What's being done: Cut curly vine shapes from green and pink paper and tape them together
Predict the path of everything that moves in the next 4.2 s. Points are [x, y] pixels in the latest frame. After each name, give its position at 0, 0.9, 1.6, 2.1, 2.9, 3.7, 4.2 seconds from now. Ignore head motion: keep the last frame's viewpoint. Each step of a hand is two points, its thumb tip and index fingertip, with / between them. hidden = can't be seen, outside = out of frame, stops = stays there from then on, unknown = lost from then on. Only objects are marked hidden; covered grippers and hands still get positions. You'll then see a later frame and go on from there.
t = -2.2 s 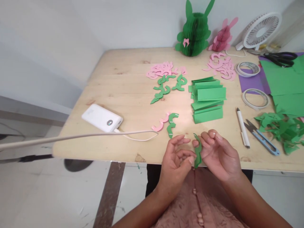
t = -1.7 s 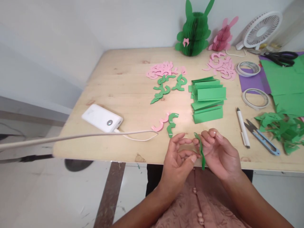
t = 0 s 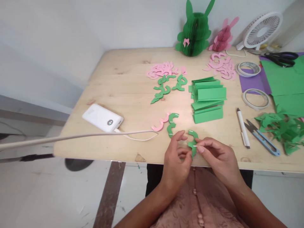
left hand: [190, 152]/[184, 132] [185, 157]/[191, 142] [188, 163]/[199, 148] [192, 164]/[197, 149] [190, 163]/[197, 150] [191, 164]/[199, 154] [191, 164]/[198, 155]
right hand: [198, 147]/[197, 150] [199, 149]/[198, 152] [200, 147]/[199, 150] [200, 145]/[199, 148] [197, 141]/[196, 143] [199, 147]/[197, 150] [199, 148]/[196, 151]

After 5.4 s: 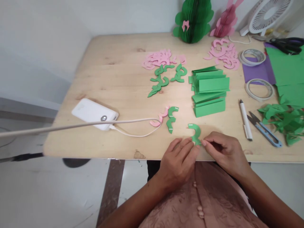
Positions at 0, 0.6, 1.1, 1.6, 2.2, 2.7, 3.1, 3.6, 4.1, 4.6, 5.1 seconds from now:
right hand: [202, 142]/[203, 149] [203, 144]/[202, 147] [202, 144]/[199, 145] [204, 145]/[199, 146] [206, 144]/[198, 143] [205, 145]/[200, 144] [205, 145]/[201, 145] [207, 144]/[204, 147] [203, 144]/[201, 146] [203, 143]/[200, 144] [203, 143]/[200, 144]

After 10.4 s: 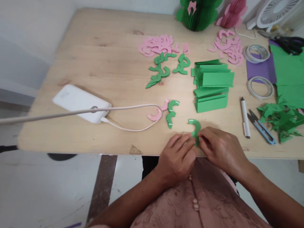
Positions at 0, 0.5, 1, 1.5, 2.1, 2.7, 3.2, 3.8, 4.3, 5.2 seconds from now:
small white tape strip: hidden hidden hidden [207, 140] [203, 143] [199, 143] [197, 141] [198, 144] [196, 141] [197, 144]
left hand: [193, 154]/[198, 151] [193, 154]/[198, 151] [193, 154]/[198, 150] [192, 155]/[199, 151] [195, 152]/[198, 145] [196, 147]/[200, 143] [194, 145]/[198, 141] [192, 144]/[193, 134] [192, 143]/[195, 129] [193, 146]/[200, 133]
right hand: [201, 137]/[200, 139] [201, 137]/[200, 140] [201, 137]/[199, 140] [208, 140]/[206, 143] [209, 151]/[202, 146] [206, 157]/[199, 146] [205, 155]/[198, 146] [208, 155]/[198, 146] stops

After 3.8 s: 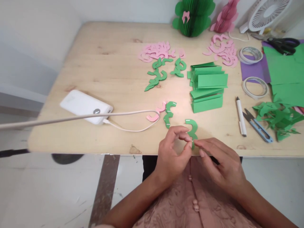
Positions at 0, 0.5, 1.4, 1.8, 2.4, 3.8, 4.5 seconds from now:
left hand: [188, 143]/[188, 132] [187, 141]/[189, 127] [188, 144]/[194, 131] [188, 145]/[195, 134] [187, 145]/[192, 133] [190, 146]/[196, 134] [187, 147]/[189, 132]
right hand: [203, 153]/[193, 144] [202, 153]/[193, 144] [203, 152]/[192, 145] [202, 153]/[193, 144] [203, 147]/[199, 143] [200, 146]/[196, 138] [200, 146]/[195, 138]

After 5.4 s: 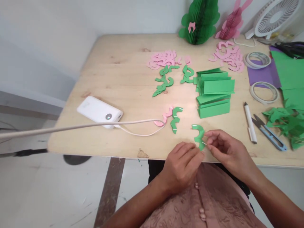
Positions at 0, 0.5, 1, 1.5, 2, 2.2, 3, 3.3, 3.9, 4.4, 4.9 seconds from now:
right hand: [207, 145]/[205, 137] [207, 145]/[203, 137] [207, 145]/[200, 137] stops

